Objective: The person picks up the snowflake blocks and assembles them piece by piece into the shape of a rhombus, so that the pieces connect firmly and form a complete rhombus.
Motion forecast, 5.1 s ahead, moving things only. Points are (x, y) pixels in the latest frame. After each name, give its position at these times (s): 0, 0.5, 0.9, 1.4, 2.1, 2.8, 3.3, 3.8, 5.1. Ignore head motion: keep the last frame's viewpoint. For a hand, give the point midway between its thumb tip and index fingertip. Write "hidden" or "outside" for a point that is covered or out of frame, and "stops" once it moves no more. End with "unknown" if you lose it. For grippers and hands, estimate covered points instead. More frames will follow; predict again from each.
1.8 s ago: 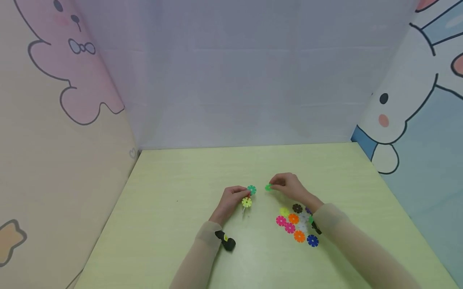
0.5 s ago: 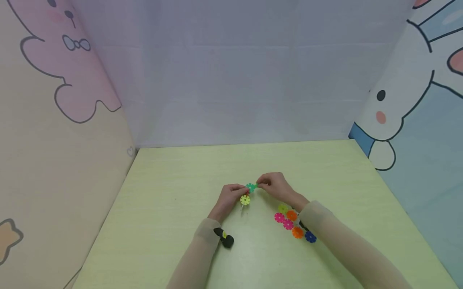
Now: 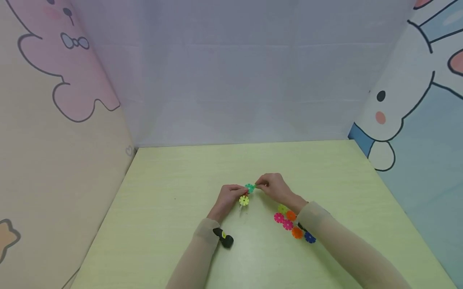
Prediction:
purple snowflake block: (307, 208) (307, 208) (307, 208) (307, 208) (307, 208) (307, 208) (307, 208) (307, 206) (301, 194)
right hand: (254, 187) (253, 187) (253, 186) (253, 185) (266, 186) (286, 189) (300, 200) (304, 204) (300, 191)

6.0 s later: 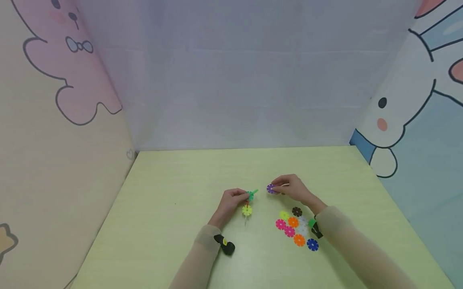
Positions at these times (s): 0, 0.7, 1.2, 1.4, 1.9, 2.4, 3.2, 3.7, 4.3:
green snowflake block: (255, 191) (256, 191) (255, 192) (255, 192) (255, 194) (254, 194) (253, 195) (249, 198) (248, 198)
purple snowflake block: (271, 189) (262, 188) (261, 188) (261, 188) (260, 190) (259, 190) (258, 190) (255, 191) (252, 192)
right hand: (271, 186) (262, 186) (261, 186) (260, 186) (259, 188) (259, 189) (257, 187) (253, 189) (266, 190)

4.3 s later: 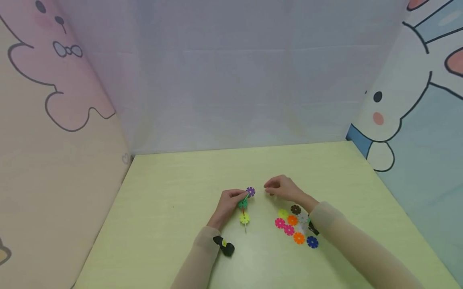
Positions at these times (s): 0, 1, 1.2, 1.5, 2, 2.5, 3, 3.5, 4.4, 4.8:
brown snowflake block: (296, 210) (298, 209) (298, 209) (298, 208) (297, 207) (297, 207) (296, 204) (280, 193) (266, 189) (264, 188)
right hand: (264, 189) (293, 206) (294, 207) (294, 207) (294, 207) (294, 207) (293, 202) (279, 192) (266, 188) (263, 186)

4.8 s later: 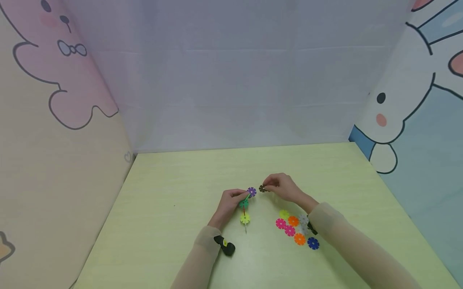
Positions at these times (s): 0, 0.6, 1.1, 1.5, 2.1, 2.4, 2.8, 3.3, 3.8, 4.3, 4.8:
brown snowflake block: (263, 189) (258, 188) (256, 188) (256, 189) (255, 189) (255, 189) (254, 191) (254, 190) stops
right hand: (263, 187) (258, 186) (255, 187) (254, 188) (253, 189) (253, 190) (251, 191) (251, 189) (253, 186) (267, 189) (277, 198)

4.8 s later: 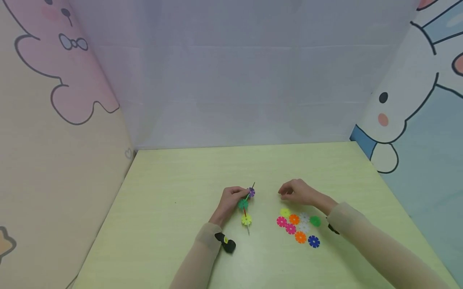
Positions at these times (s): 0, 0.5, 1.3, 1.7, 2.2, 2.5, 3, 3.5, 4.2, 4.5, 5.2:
orange snowflake block: (294, 219) (294, 219) (293, 217) (294, 215) (290, 200) (279, 188) (268, 181) (260, 180) (259, 181) stops
right hand: (279, 196) (289, 211) (292, 218) (293, 215) (289, 197) (279, 186) (267, 178) (259, 177) unknown

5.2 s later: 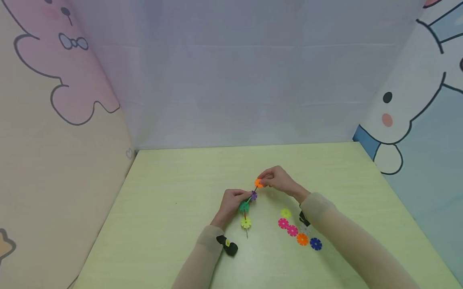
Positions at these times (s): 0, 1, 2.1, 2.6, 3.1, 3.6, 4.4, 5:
yellow snowflake block: (286, 214) (286, 214) (286, 214) (286, 214) (286, 213) (287, 211) (270, 197) (258, 192)
right hand: (258, 181) (257, 181) (269, 192) (282, 207) (284, 210) (285, 211) (270, 197) (259, 193)

